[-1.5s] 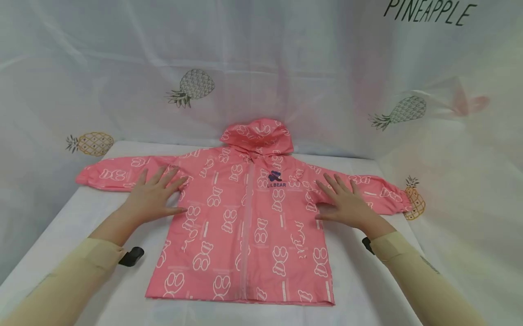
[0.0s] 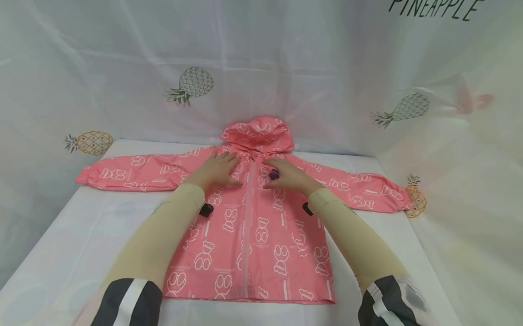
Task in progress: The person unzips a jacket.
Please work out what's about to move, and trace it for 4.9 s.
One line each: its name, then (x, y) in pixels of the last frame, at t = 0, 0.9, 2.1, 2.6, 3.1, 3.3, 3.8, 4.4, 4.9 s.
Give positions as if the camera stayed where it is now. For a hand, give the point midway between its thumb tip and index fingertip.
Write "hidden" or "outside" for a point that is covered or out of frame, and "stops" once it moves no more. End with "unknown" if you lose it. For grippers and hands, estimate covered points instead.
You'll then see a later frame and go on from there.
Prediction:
right hand: (264, 174) (245, 166) (247, 170) (249, 173) (250, 176) (251, 177) (251, 180) (253, 186) (253, 191)

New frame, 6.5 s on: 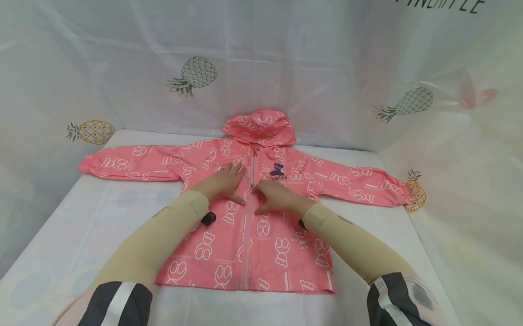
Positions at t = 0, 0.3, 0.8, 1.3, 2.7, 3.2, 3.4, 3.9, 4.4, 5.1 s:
right hand: (253, 205) (254, 212) (255, 223) (255, 231) (255, 235) (253, 236) (251, 236) (252, 241) (253, 253) (255, 274)

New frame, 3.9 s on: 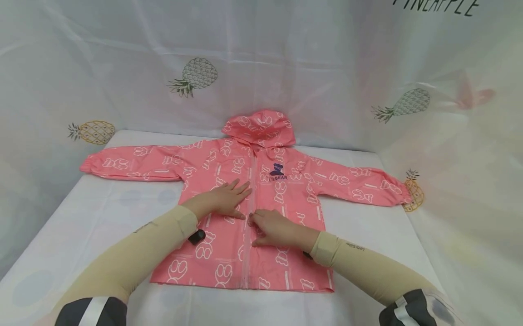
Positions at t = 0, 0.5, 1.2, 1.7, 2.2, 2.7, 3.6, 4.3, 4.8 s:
right hand: (252, 240) (254, 252) (255, 272) (257, 286) (259, 300) (259, 304) (259, 302) (260, 289) (254, 298)

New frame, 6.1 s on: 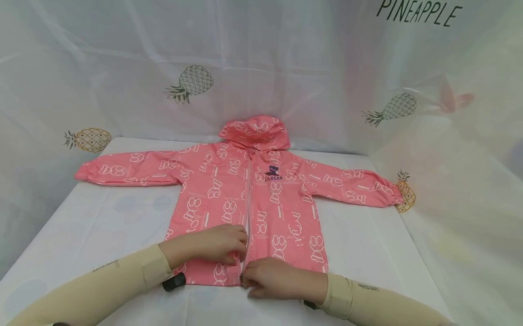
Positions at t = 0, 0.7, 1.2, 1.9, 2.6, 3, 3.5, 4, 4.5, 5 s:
right hand: (248, 299) (247, 293) (249, 292) (251, 291) (250, 288) (250, 291) (251, 291) (252, 293) (248, 287) (248, 281)

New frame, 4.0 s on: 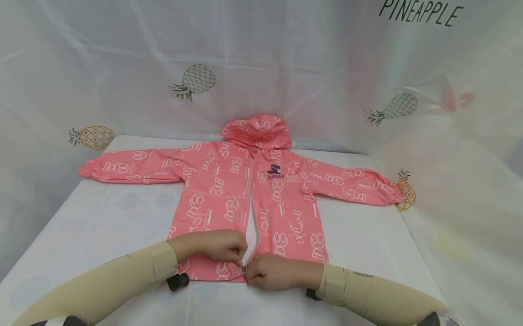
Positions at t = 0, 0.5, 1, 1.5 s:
right hand: (254, 289) (250, 283) (250, 277) (252, 285)

